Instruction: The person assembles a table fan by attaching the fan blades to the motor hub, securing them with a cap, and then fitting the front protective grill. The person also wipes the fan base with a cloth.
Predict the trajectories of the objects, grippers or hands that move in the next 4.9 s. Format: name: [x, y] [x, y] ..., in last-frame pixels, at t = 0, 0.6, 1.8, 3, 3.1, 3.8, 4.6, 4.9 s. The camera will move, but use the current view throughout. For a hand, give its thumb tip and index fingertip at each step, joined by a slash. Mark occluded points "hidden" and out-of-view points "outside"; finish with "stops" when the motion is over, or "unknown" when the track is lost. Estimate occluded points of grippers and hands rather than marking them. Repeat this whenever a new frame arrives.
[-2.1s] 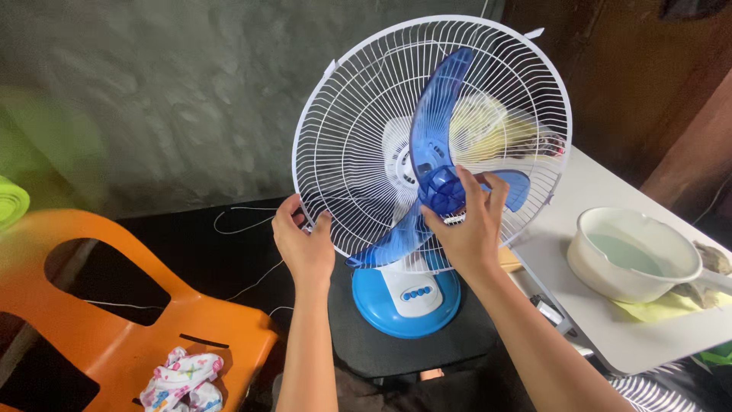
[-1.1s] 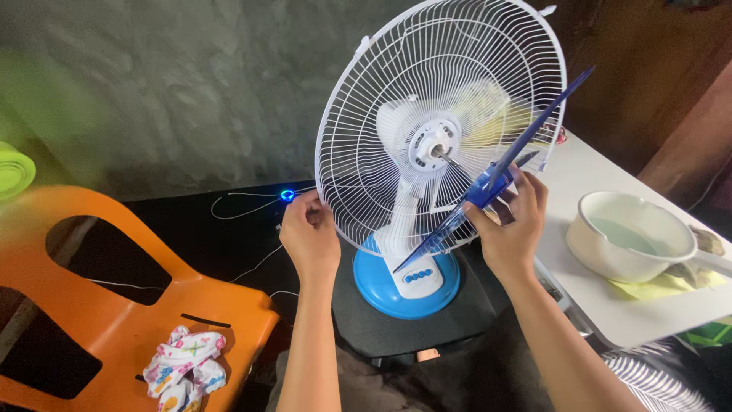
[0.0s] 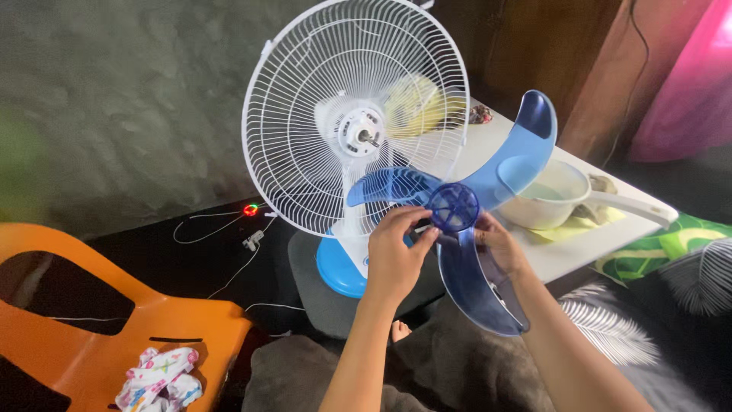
translucent blue three-blade fan rotor: [453, 207] [445, 217] [428, 216] [424, 218] [423, 217] [412, 207] [377, 201] [380, 201]
left hand: [436, 230]/[429, 211] [441, 238]/[430, 214] [432, 243]/[427, 237] [423, 243]/[416, 220] [421, 243]/[417, 217] [409, 240]/[404, 209] [361, 217]/[375, 213] [368, 224]/[375, 213]
right hand: [469, 234]/[457, 211] [459, 237]/[448, 214] [444, 242]/[428, 191] [451, 237]/[428, 193] [447, 238]/[428, 194] [426, 197]/[424, 200] [399, 227]/[405, 217] [402, 228]/[410, 219]

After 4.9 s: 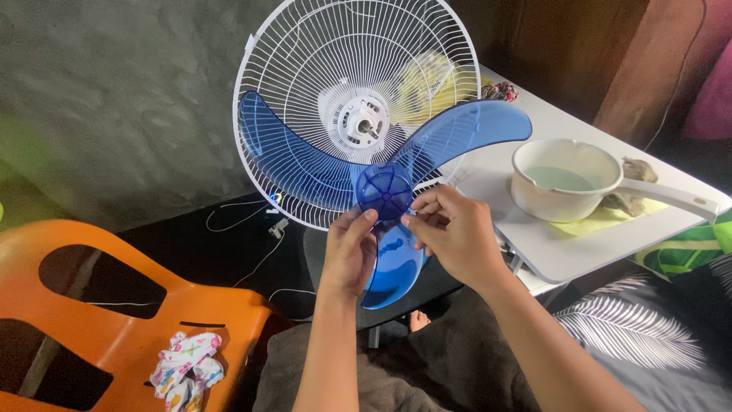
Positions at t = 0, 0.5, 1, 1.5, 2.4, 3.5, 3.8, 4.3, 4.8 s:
translucent blue three-blade fan rotor: [384, 191] [392, 192] [389, 157] [380, 145] [377, 143] [373, 138] stops
left hand: [372, 215]/[381, 204] [389, 214]/[390, 204] [387, 177]/[388, 164] [378, 168]/[378, 153] [375, 167]/[373, 150] [365, 162]/[367, 154] [368, 160]/[367, 146] stops
right hand: [406, 220]/[415, 211] [406, 222]/[423, 170] [395, 185]/[395, 133] [386, 171]/[383, 122] [384, 168]/[377, 122] [380, 164]/[371, 116] stops

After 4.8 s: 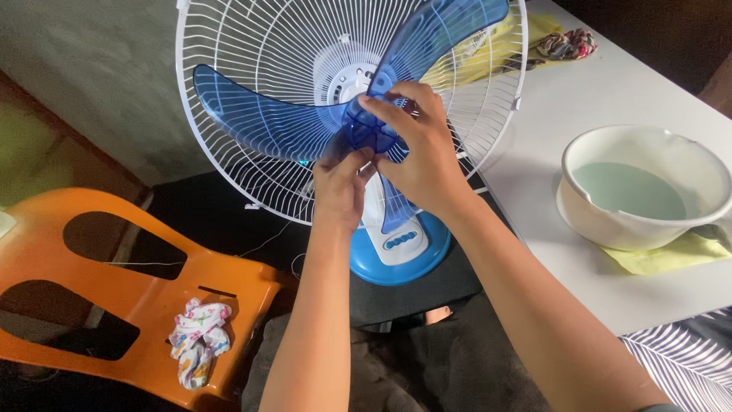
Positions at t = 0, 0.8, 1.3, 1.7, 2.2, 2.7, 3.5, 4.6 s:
translucent blue three-blade fan rotor: [372, 124] [372, 121] [367, 120] [368, 123] [365, 121] [363, 121] [349, 113] hidden
left hand: [365, 153]/[362, 129] [364, 155]/[350, 134] [267, 186]/[254, 179] [257, 173]/[242, 147] [255, 173]/[257, 147] [249, 171]/[255, 153] [254, 170]/[234, 154] outside
right hand: [383, 161]/[363, 104] [374, 154]/[370, 101] [373, 154]/[369, 100] [366, 155]/[362, 102] [366, 155]/[362, 100] [364, 151]/[359, 99] [361, 146]/[357, 84] outside

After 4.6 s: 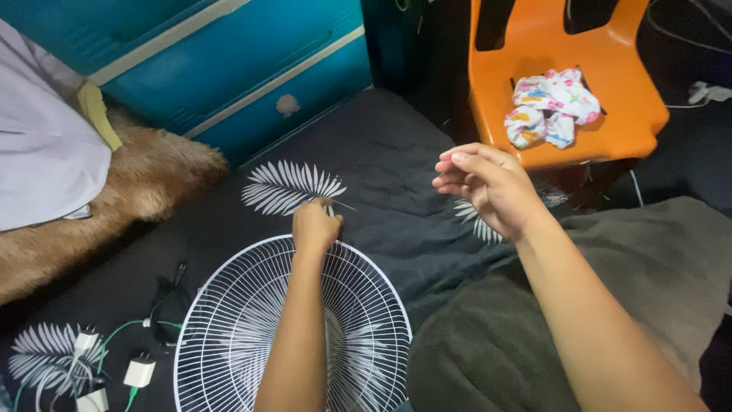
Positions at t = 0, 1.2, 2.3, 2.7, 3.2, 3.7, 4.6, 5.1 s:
white round blade cap: [328, 209] [681, 172] outside outside outside outside outside outside
left hand: [338, 217]/[327, 201] [682, 157]/[680, 146] outside outside outside outside outside outside
right hand: [460, 156]/[447, 156] [669, 198]/[699, 150] unknown

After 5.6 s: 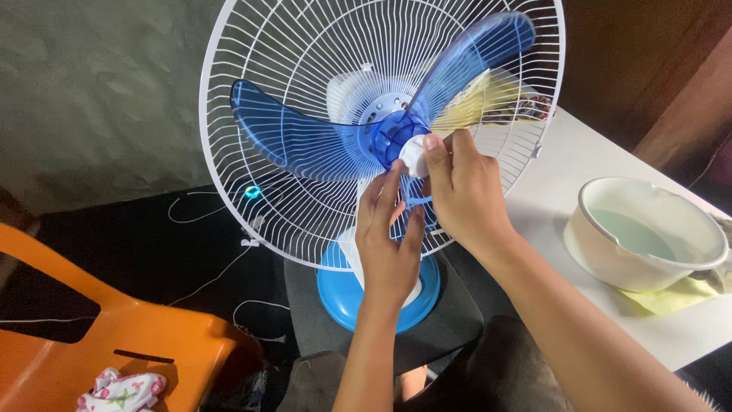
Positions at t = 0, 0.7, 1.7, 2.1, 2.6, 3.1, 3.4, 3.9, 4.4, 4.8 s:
right hand: [428, 141]/[436, 156] [412, 173]/[419, 138] [410, 173]/[406, 151] [414, 172]/[428, 133] [408, 170]/[410, 144] [419, 179]/[424, 141] [424, 187]/[411, 154] [416, 169]/[424, 141] [420, 183]/[408, 184] [416, 194]/[408, 213]

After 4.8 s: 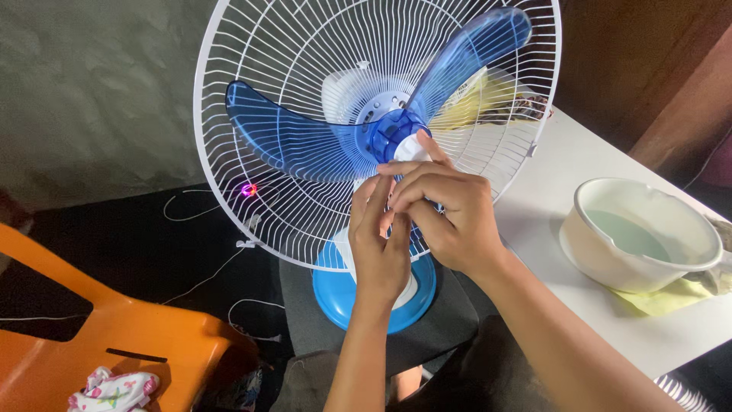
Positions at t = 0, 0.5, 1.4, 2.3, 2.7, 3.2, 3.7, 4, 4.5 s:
translucent blue three-blade fan rotor: [397, 138] [396, 140] [396, 140] [397, 144] [395, 144] [398, 155] [391, 156] [389, 145] [388, 144]
white round blade cap: [413, 152] [413, 154] [411, 153] [411, 157] [408, 159] [411, 169] [411, 169] [406, 159] [407, 158]
left hand: [403, 208]/[393, 170] [405, 206]/[407, 184] [400, 208]/[377, 169] [401, 205]/[370, 164] [400, 206]/[370, 161] [403, 207]/[384, 163] [404, 199]/[393, 160] [417, 181]/[430, 143] [425, 160]/[397, 169]
right hand: [412, 193]/[404, 212] [406, 155]/[438, 151] [421, 191]/[402, 154] [410, 161]/[441, 163] [423, 188]/[398, 183] [450, 156]/[446, 142] [446, 184]/[452, 166] [452, 183]/[452, 170] [444, 192]/[447, 178]

